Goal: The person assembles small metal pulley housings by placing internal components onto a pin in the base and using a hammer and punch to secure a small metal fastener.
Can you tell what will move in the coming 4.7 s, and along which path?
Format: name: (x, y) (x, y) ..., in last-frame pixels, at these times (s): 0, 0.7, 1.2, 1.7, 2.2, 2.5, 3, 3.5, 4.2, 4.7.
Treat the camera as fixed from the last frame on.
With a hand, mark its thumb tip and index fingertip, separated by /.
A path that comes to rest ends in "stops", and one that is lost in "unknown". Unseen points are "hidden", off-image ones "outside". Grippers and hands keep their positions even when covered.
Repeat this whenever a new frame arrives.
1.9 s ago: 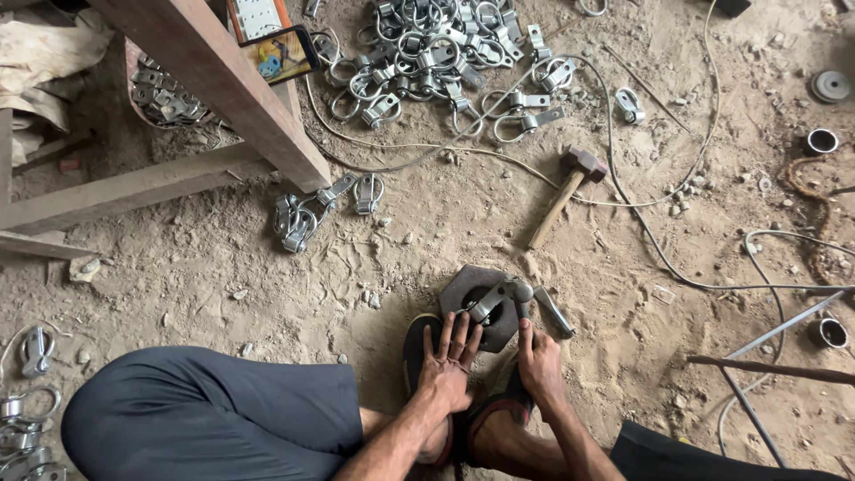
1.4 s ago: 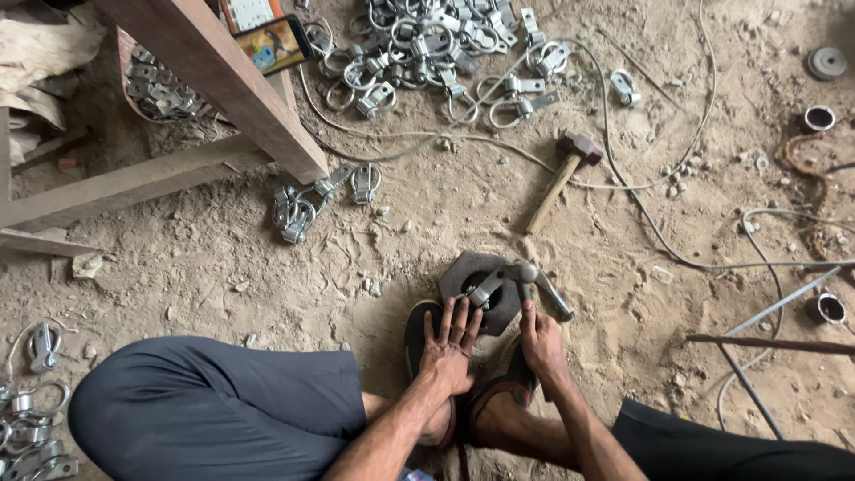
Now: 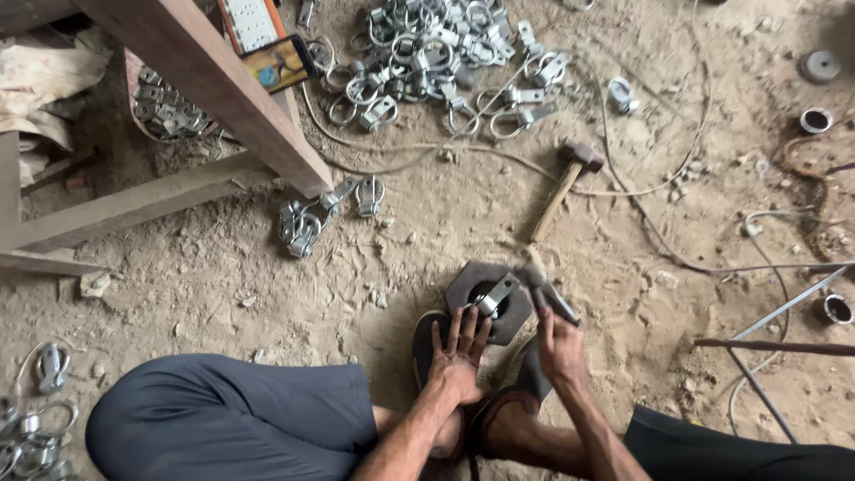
steel ball-peen hammer with dark handle: (544, 310) (552, 310) (563, 303) (548, 309) (535, 311) (537, 311) (552, 300) (553, 303) (559, 304) (524, 314)
right hand: (550, 309)/(543, 340) (558, 311)/(545, 342) (567, 306)/(554, 338) (550, 309)/(543, 342) (545, 307)/(539, 342) (542, 306)/(537, 340) (559, 301)/(542, 331) (557, 305)/(548, 338) (565, 308)/(552, 339) (528, 317)/(529, 348)

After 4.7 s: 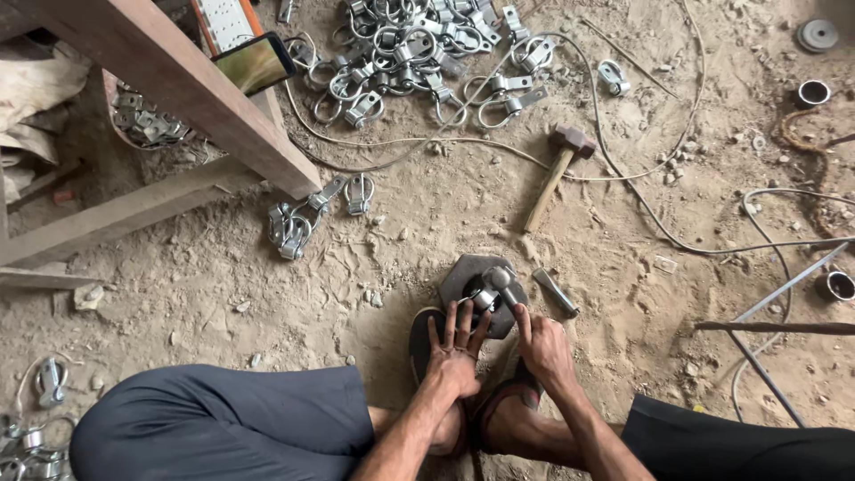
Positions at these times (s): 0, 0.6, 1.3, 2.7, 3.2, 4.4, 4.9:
steel ball-peen hammer with dark handle: (518, 309) (533, 309) (564, 306) (595, 323) (542, 303) (533, 308) (533, 297)
silver pulley housing with ring: (485, 298) (488, 298) (513, 292) (550, 306) (494, 296) (490, 293) (488, 292)
left hand: (480, 379)/(485, 312) (495, 374)/(492, 314) (506, 381)/(507, 313) (539, 387)/(548, 318) (503, 386)/(495, 314) (503, 383)/(486, 311) (497, 388)/(482, 313)
right hand: (522, 311)/(525, 341) (536, 310)/(537, 339) (565, 300)/(561, 327) (594, 316)/(594, 336) (544, 306)/(544, 336) (531, 302)/(535, 330) (533, 297)/(535, 318)

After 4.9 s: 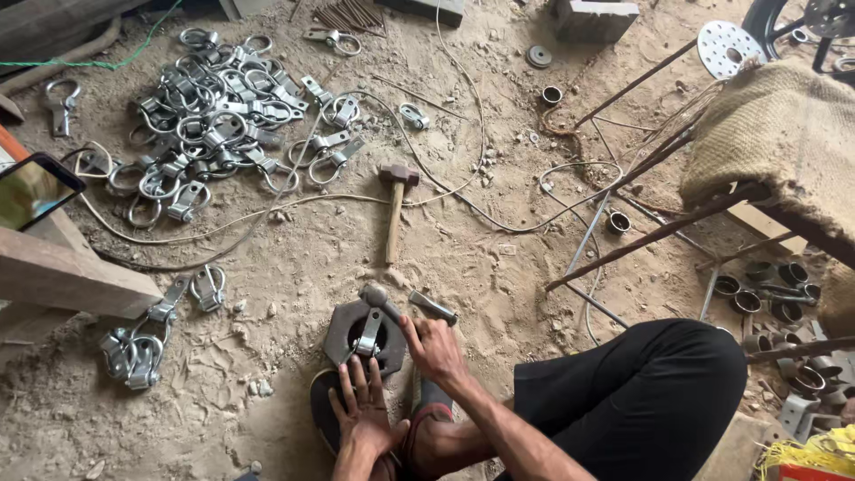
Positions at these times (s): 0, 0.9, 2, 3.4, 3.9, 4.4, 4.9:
steel ball-peen hammer with dark handle: (405, 325) (401, 340) (400, 329) (397, 348) (414, 331) (409, 334) (402, 342)
silver pulley housing with ring: (366, 339) (369, 346) (359, 343) (356, 345) (358, 348) (348, 358) (333, 368)
left hand: (410, 425)/(368, 361) (413, 419)/(371, 364) (399, 427)/(360, 363) (393, 434)/(358, 361) (358, 401)/(356, 371) (346, 387)/(338, 386) (328, 395)/(323, 371)
right hand: (404, 325)/(416, 343) (397, 339)/(405, 345) (397, 330)/(408, 347) (396, 344)/(414, 371) (411, 321)/(419, 354) (407, 325)/(415, 358) (402, 335)/(415, 368)

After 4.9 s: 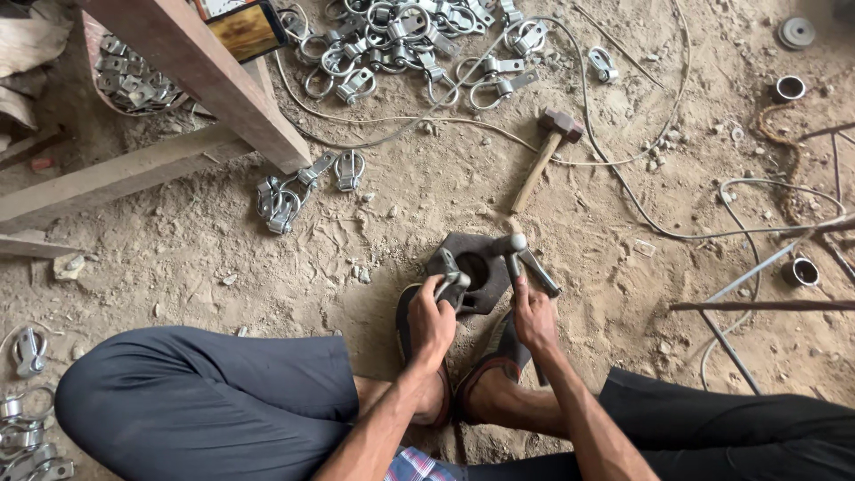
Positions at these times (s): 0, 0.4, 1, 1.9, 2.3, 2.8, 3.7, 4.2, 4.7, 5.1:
silver pulley housing with ring: (453, 277) (463, 269) (459, 273) (458, 271) (465, 248) (465, 262) (468, 269) (466, 272) (462, 269) (456, 220)
left hand: (440, 297)/(443, 275) (453, 302)/(451, 275) (458, 312)/(443, 273) (450, 300)/(450, 292) (463, 271)/(459, 265) (457, 303)/(455, 296) (463, 361)/(461, 291) (465, 358)/(461, 290) (452, 308)/(451, 294) (435, 235)/(434, 247)
right hand: (523, 279)/(521, 315) (519, 283)/(510, 316) (522, 280)/(512, 314) (521, 280)/(509, 317) (521, 281)/(510, 317) (522, 280)/(510, 316) (517, 273)/(515, 301) (515, 273)/(513, 296) (515, 293)/(508, 325) (510, 295)/(505, 320)

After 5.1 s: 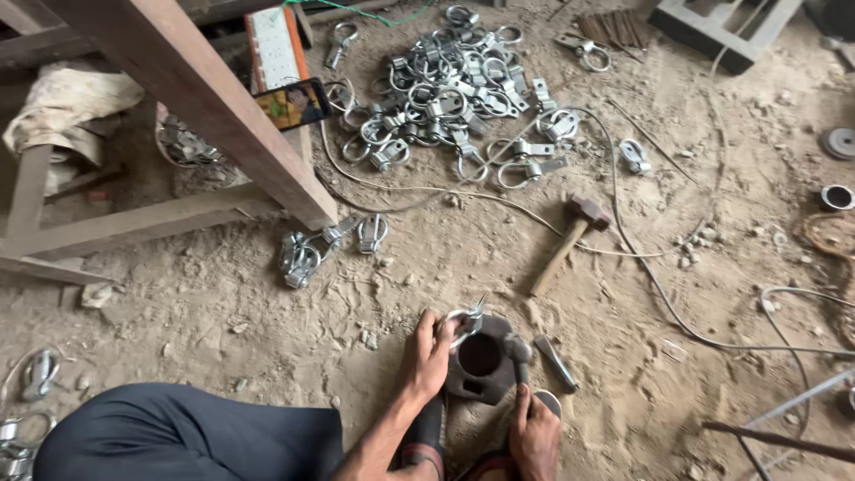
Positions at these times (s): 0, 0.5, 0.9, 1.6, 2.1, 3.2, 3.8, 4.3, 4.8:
steel ball-peen hammer with dark handle: (522, 387) (525, 400) (525, 401) (521, 395) (562, 395) (542, 413) (563, 412) (577, 416) (553, 413)
silver pulley housing with ring: (464, 322) (441, 130) stops
silver pulley housing with ring: (371, 232) (371, 232) (371, 232) (364, 247) (431, 375) (483, 412) (496, 423) (503, 411) (485, 424)
left hand: (448, 319)/(447, 330) (424, 170)/(411, 159) (355, 255)/(343, 250) (382, 253)/(348, 231) (429, 371)/(425, 336) (490, 444)/(475, 396) (471, 420)/(480, 407) (470, 399)/(483, 380) (453, 414)/(461, 386)
right hand: (523, 386)/(516, 410) (527, 396)/(519, 420) (526, 396)/(520, 417) (521, 391)/(518, 409) (552, 388)/(537, 410) (516, 400)/(529, 414) (533, 399)/(541, 407) (545, 403)/(553, 399) (523, 412)/(535, 411)

